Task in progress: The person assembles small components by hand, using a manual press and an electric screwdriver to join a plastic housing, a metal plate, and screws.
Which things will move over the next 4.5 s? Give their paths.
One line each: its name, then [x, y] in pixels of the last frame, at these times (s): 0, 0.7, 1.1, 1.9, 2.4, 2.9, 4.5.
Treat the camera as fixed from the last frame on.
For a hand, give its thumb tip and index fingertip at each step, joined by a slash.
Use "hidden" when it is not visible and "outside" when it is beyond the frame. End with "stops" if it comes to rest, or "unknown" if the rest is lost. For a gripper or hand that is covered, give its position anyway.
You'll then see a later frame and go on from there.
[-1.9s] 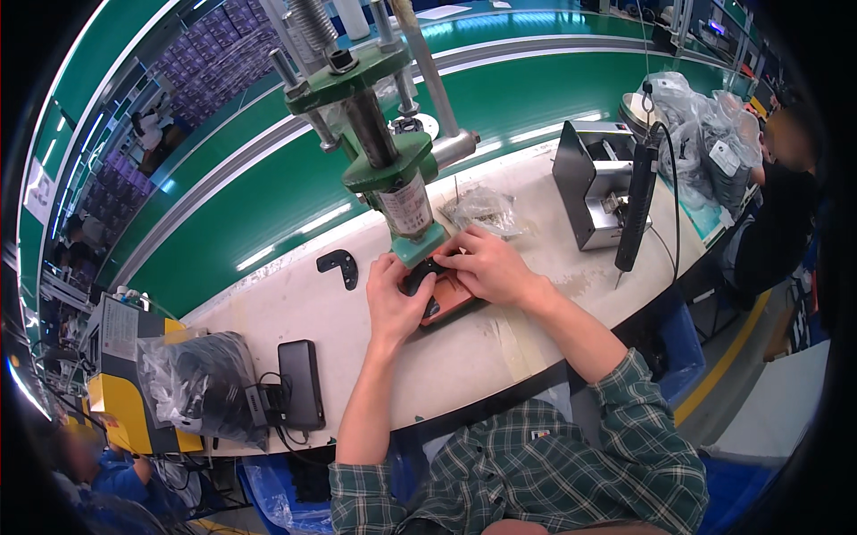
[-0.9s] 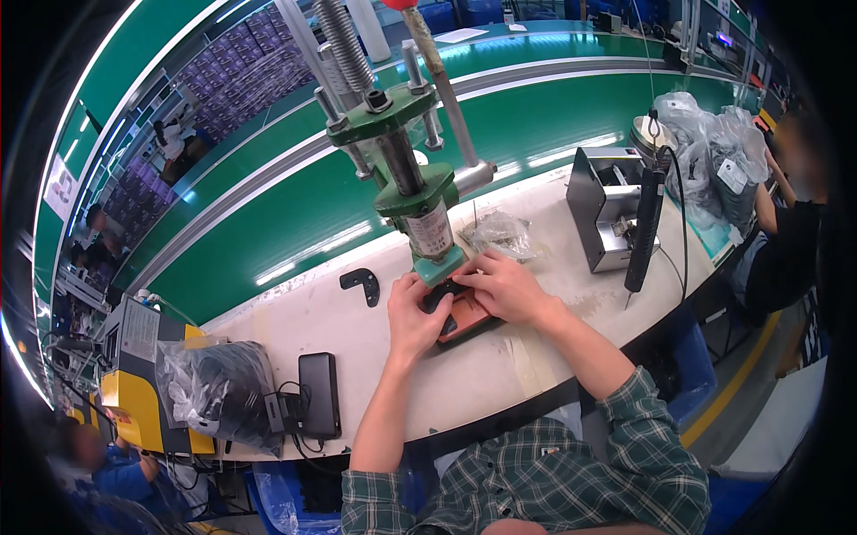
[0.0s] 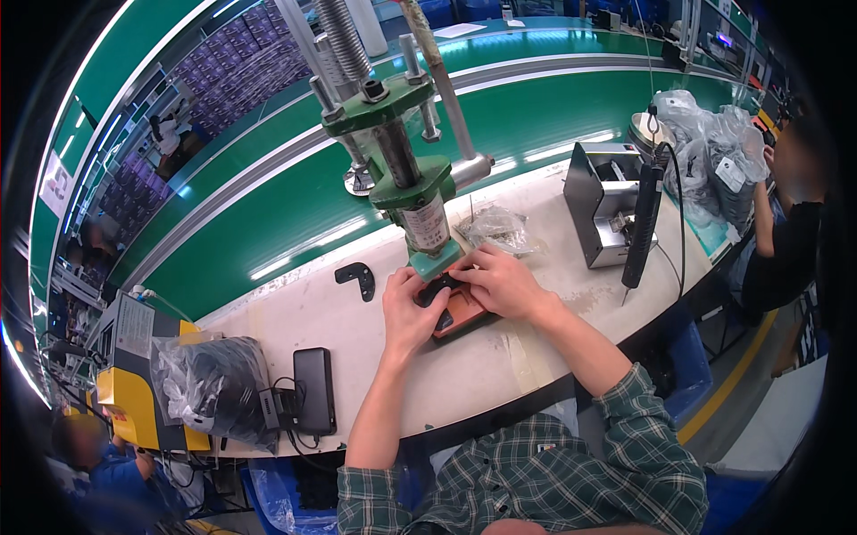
black curved plastic housing with metal plate: [435, 289] [436, 286] [447, 282] [473, 269] [466, 273] [469, 278] [438, 292]
left hand: [446, 291]/[436, 273] [447, 290]/[437, 273] [457, 288]/[447, 265] [469, 279]/[461, 271] [466, 282]/[458, 271] [472, 287]/[463, 270] [453, 293]/[441, 279]
right hand: [471, 285]/[454, 274] [471, 287]/[456, 277] [479, 281]/[460, 270] [513, 256]/[495, 249] [502, 262]/[486, 256] [509, 274]/[488, 264] unknown

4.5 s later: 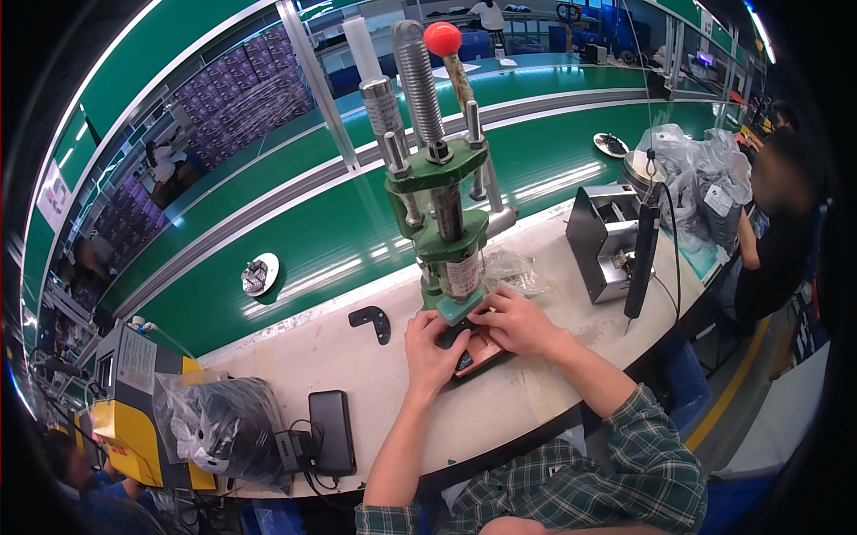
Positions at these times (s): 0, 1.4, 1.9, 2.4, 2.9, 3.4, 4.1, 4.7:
metal press lever with red ball knob: [469, 114] [469, 114] [469, 114] [469, 114] [457, 112] [517, 136] [544, 281] [527, 284]

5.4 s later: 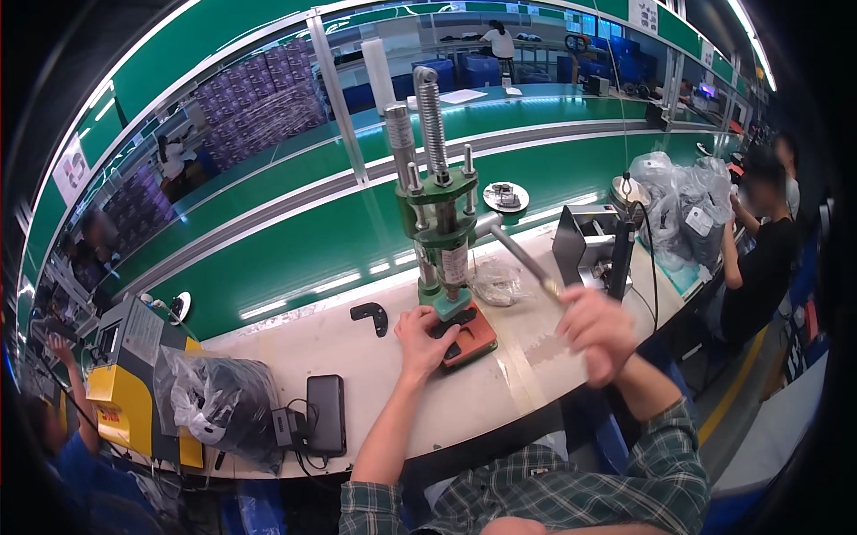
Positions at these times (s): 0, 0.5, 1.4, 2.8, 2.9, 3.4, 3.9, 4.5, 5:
metal press lever with red ball knob: [533, 269] [485, 157] [419, 135] [480, 138] stops
left hand: [458, 330]/[446, 318] [474, 322]/[470, 304] [534, 283]/[529, 267] [526, 294]/[520, 277] [524, 299]/[518, 282] [465, 329]/[454, 313] [449, 331]/[438, 315] [444, 334]/[428, 315] [448, 324]/[435, 309]
right hand: [577, 344]/[578, 345] [448, 61]/[450, 65] [426, 86]/[441, 61] [771, 332]/[802, 334] unknown

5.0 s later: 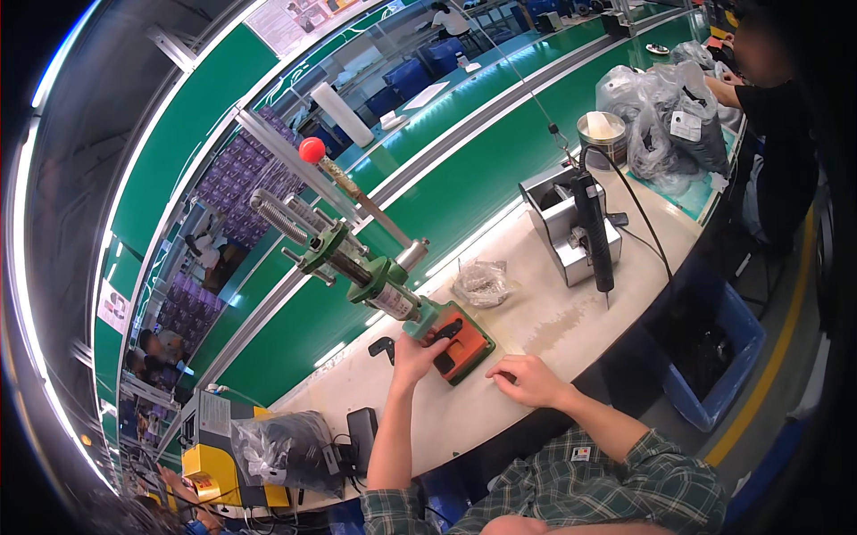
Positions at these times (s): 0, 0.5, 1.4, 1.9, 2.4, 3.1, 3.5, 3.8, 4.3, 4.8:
black curved plastic housing with metal plate: [442, 334] [443, 335] [499, 375] [502, 371] [502, 368] [497, 372] stops
black electric screwdriver: [595, 234] [595, 234] [595, 234] [595, 234] [595, 234] [595, 234] [595, 234] [582, 233] [610, 253] [603, 173]
left hand: [448, 339]/[435, 328] [452, 349]/[426, 347] [507, 382]/[483, 378] [494, 406]/[476, 396] [505, 398]/[490, 380] [470, 381]/[428, 358] [416, 434]/[399, 427] [437, 431]/[419, 424] [511, 397]/[481, 375] [521, 408]/[480, 376]
right hand: [499, 379]/[493, 376] [500, 378]/[495, 376] [569, 334]/[564, 327] [496, 267]/[491, 266] [539, 291]/[539, 285] [494, 273]/[489, 273] [620, 203]/[635, 183] [573, 224]/[594, 196] [606, 232]/[603, 222] [584, 160]/[590, 148]

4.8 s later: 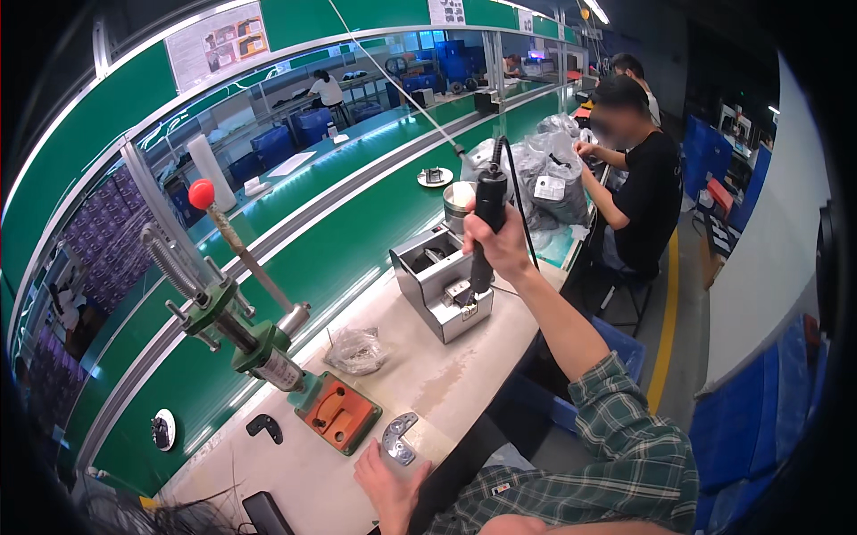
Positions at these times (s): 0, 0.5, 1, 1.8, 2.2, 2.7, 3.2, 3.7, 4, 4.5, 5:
black electric screwdriver: [487, 227] [469, 227] [465, 228] [484, 242] [479, 275] [385, 361] [382, 363] [374, 369] [374, 371] [374, 373] [371, 385]
left hand: [426, 464]/[374, 442] [422, 468]/[373, 443] [422, 471]/[371, 444] [403, 462]/[378, 447] [409, 464]/[388, 452] [426, 460]/[407, 440] [433, 456]/[415, 435] stops
right hand: [463, 219]/[467, 208] [437, 225]/[446, 218] [432, 229]/[440, 222] [454, 233]/[462, 230] [474, 254]/[465, 246] [382, 362]/[381, 342] [378, 375]/[377, 357] [372, 376]/[374, 363] unknown

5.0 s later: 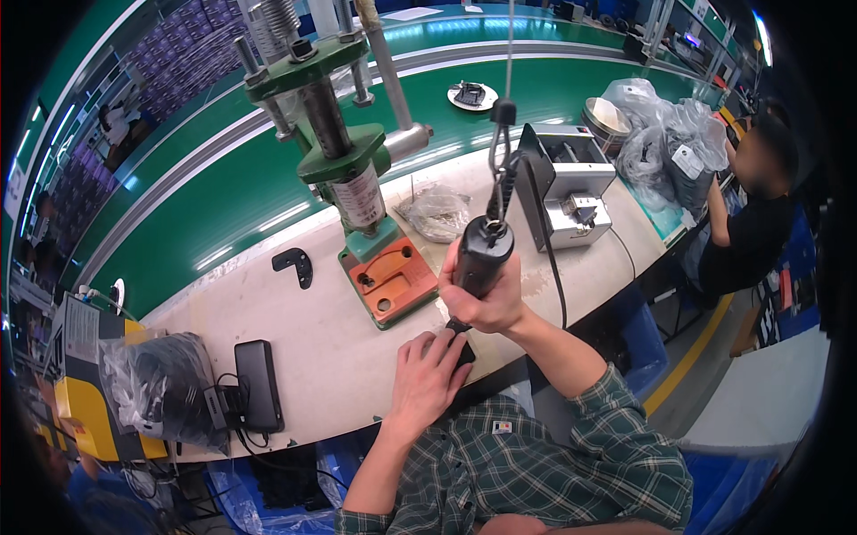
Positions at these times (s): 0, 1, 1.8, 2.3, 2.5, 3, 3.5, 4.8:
black curved plastic housing with metal plate: [461, 337] [462, 348] [464, 312] [449, 318] [456, 317] [459, 318] [466, 341] [480, 365]
black electric screwdriver: [478, 267] [479, 276] [597, 207] [559, 184] [532, 193] [568, 186] [586, 193] [551, 211]
left hand: [469, 366]/[463, 334] [466, 368]/[462, 337] [472, 339]/[460, 315] [455, 339]/[428, 313] [460, 337]/[434, 311] [460, 331]/[446, 314] [466, 353]/[463, 327] [468, 376]/[473, 359]
right hand: [437, 291]/[445, 266] [437, 302]/[449, 290] [618, 179]/[590, 165] [538, 181]/[552, 174] [511, 207]/[529, 181] [555, 188]/[567, 168] [584, 185]/[597, 170] [502, 367]/[501, 357]

